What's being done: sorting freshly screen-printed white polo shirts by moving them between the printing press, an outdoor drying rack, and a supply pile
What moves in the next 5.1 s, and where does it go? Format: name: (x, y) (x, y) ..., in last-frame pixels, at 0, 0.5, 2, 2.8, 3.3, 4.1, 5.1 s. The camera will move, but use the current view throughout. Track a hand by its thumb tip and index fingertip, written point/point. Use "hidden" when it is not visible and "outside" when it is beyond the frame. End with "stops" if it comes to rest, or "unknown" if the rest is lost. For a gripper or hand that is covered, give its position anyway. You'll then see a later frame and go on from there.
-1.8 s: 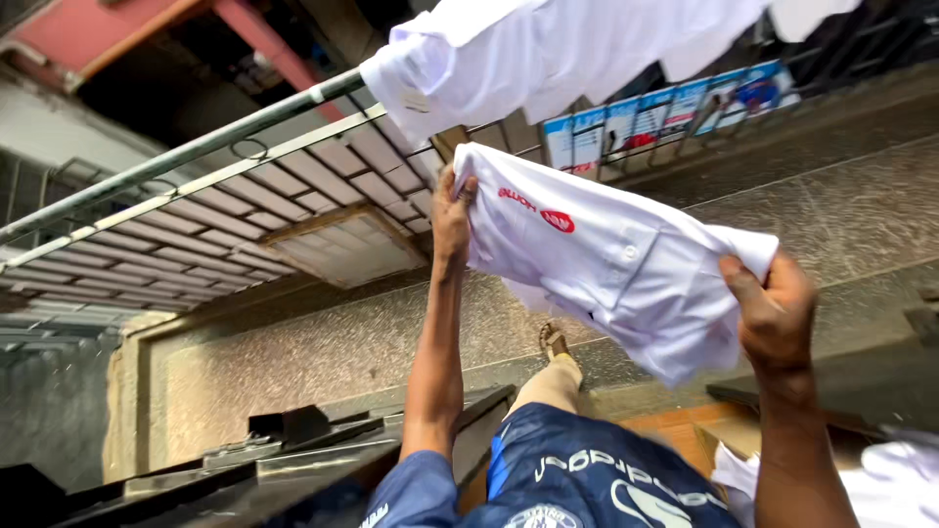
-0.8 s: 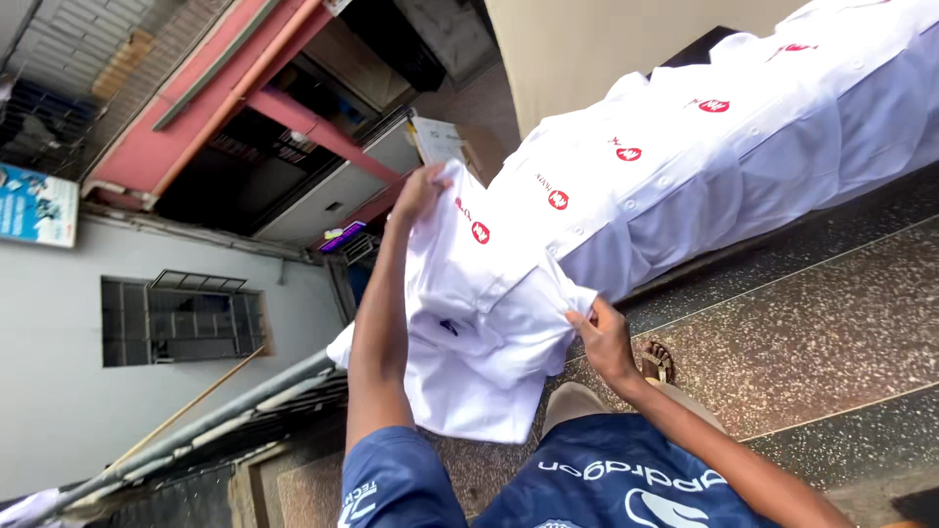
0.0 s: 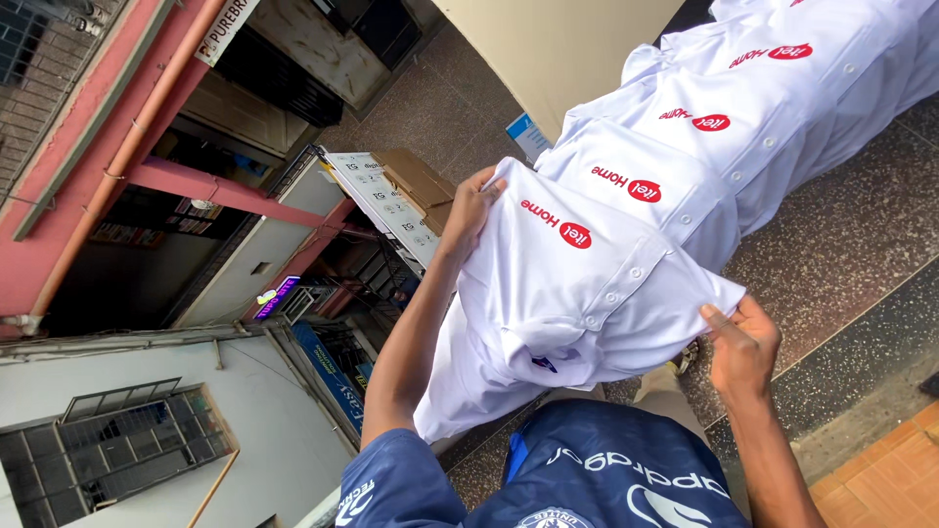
left hand: (504, 180)/(513, 168) (548, 204)/(550, 193) outside outside outside outside outside
right hand: (702, 308)/(712, 284) (678, 281)/(689, 266) outside outside outside outside outside

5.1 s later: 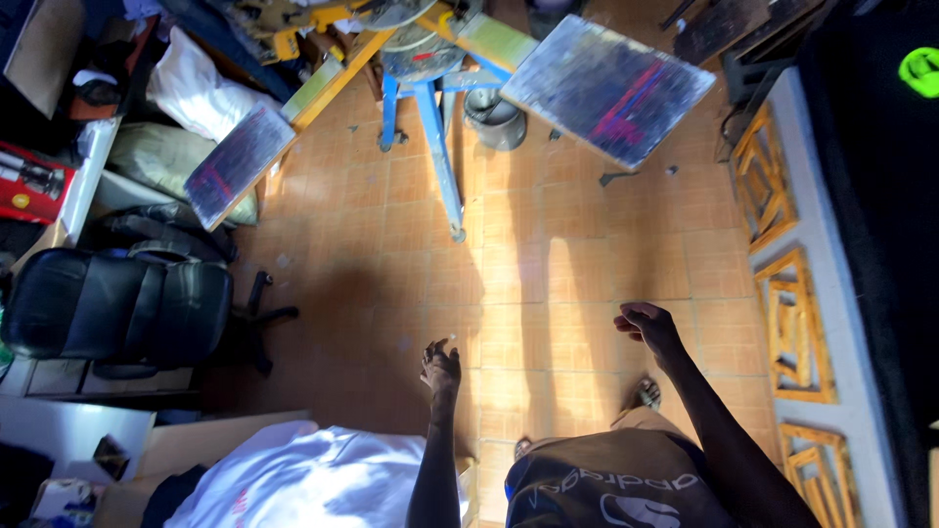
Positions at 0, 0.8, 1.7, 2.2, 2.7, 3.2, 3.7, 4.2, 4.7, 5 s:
white polo shirt with red logo: hidden outside outside outside outside (593, 27) (593, 49) outside (752, 14) (611, 172)
rotary screen printing press: (415, 37) outside outside outside hidden hidden hidden hidden hidden hidden
left hand: (454, 347)/(446, 337) (613, 90)/(610, 82) (673, 15)/(660, 32) (655, 5)/(632, 36) (587, 78)/(592, 110) (553, 132)/(563, 146) (546, 182)/(548, 183) (604, 190)/(596, 193) (542, 125)/(552, 127) (465, 323)/(481, 342)
right hand: (621, 309)/(620, 305) (756, 172)/(749, 173) outside outside outside/(646, 23) (624, 52)/(611, 82) (653, 71)/(648, 83) (757, 41)/(742, 48) outside (602, 43)/(569, 43)

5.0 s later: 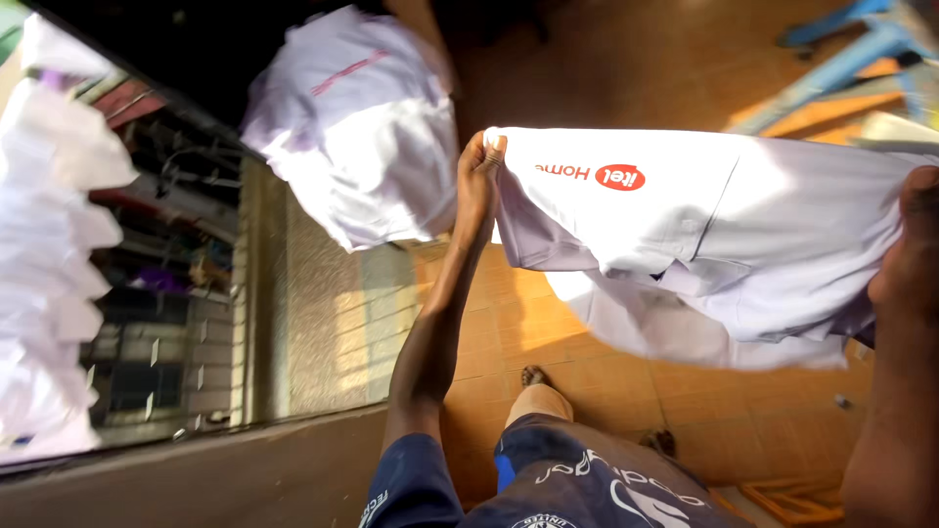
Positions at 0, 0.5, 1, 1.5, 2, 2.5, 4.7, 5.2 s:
white polo shirt with red logo: (704, 235) (357, 169) (146, 220) outside outside outside hidden hidden
left hand: (503, 138)/(493, 159) (223, 182)/(232, 196) (59, 306)/(77, 307) (7, 452)/(17, 456) outside outside unknown
right hand: (920, 179)/(925, 146) (447, 95)/(458, 86) (197, 147)/(218, 152) (42, 280)/(63, 278) outside (22, 404)/(33, 409) (209, 306)/(214, 311) (293, 238)/(307, 241)

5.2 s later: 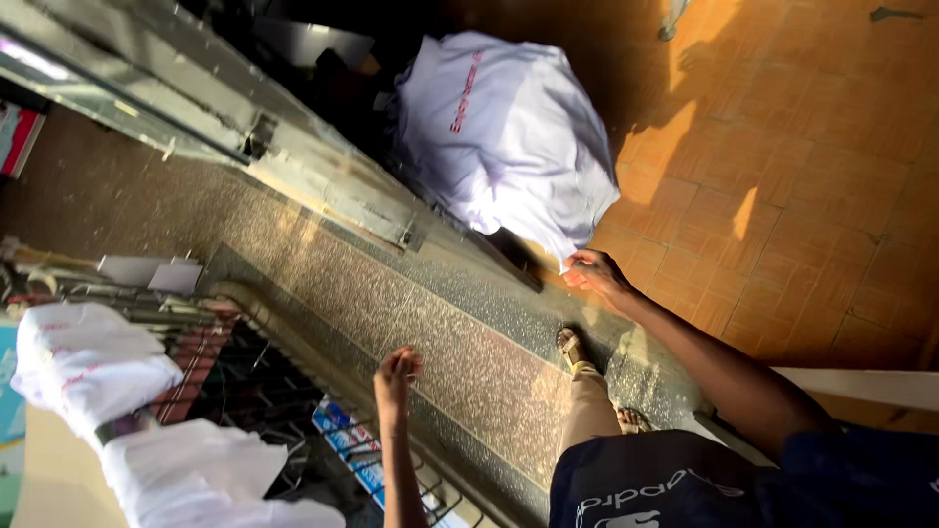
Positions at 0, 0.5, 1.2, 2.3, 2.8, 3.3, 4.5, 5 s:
left hand: (406, 353)/(411, 348) (534, 155)/(538, 151) outside outside outside outside outside outside
right hand: (565, 258)/(565, 261) (660, 152)/(657, 159) (887, 21)/(876, 29) outside outside outside outside outside

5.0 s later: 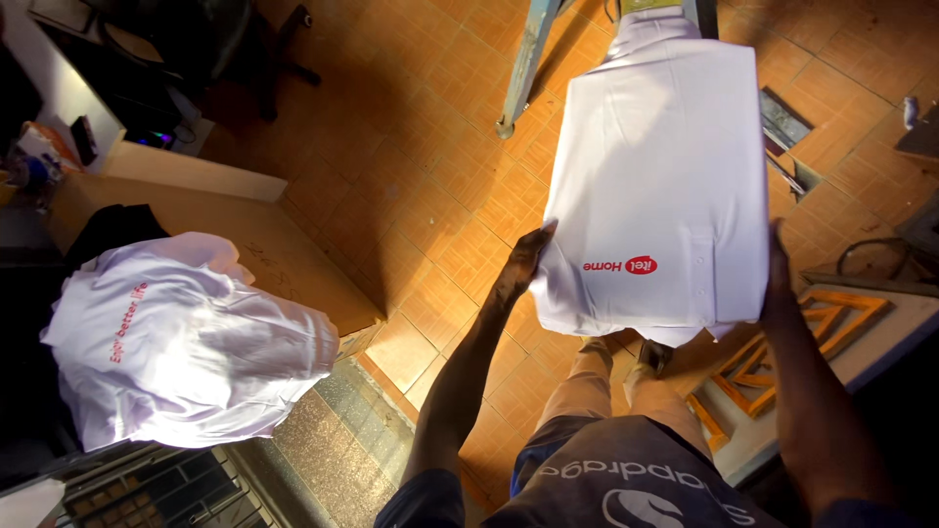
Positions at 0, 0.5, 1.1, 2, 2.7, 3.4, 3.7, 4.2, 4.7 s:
white polo shirt with red logo: (657, 198) (674, 227) outside (180, 527) outside outside outside outside outside
left hand: (557, 222)/(567, 223) (544, 302)/(547, 314) outside/(410, 472) outside outside outside outside outside outside
right hand: (781, 225)/(740, 228) (809, 301)/(807, 304) unknown

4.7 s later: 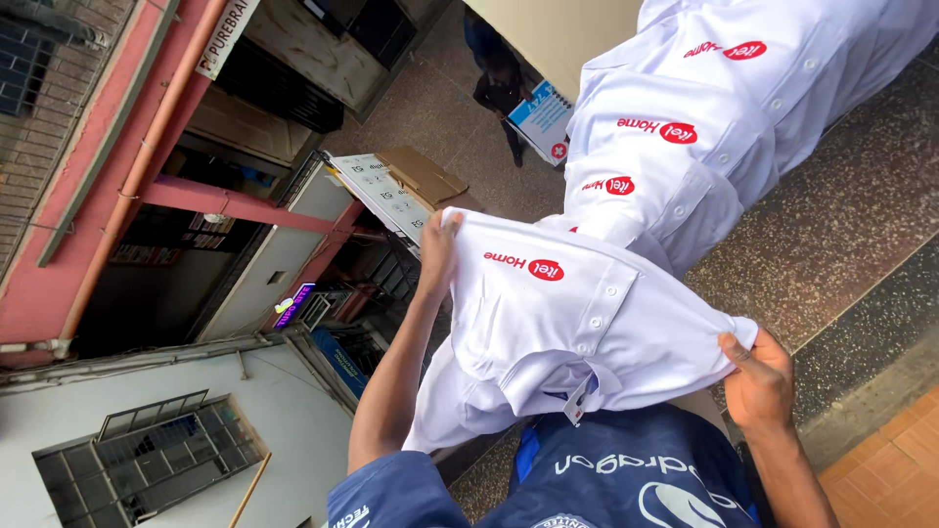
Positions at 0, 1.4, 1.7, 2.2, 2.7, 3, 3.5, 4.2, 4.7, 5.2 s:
white polo shirt with red logo: (558, 323) (548, 340) (542, 340) (542, 340) hidden hidden hidden hidden hidden hidden
left hand: (457, 213)/(461, 219) (531, 253)/(532, 253) (498, 266)/(487, 251) (468, 273)/(470, 261) outside outside outside outside outside unknown
right hand: (721, 333)/(717, 312) (637, 310)/(636, 299) (696, 341)/(688, 333) (810, 345)/(798, 338) outside outside outside outside unknown

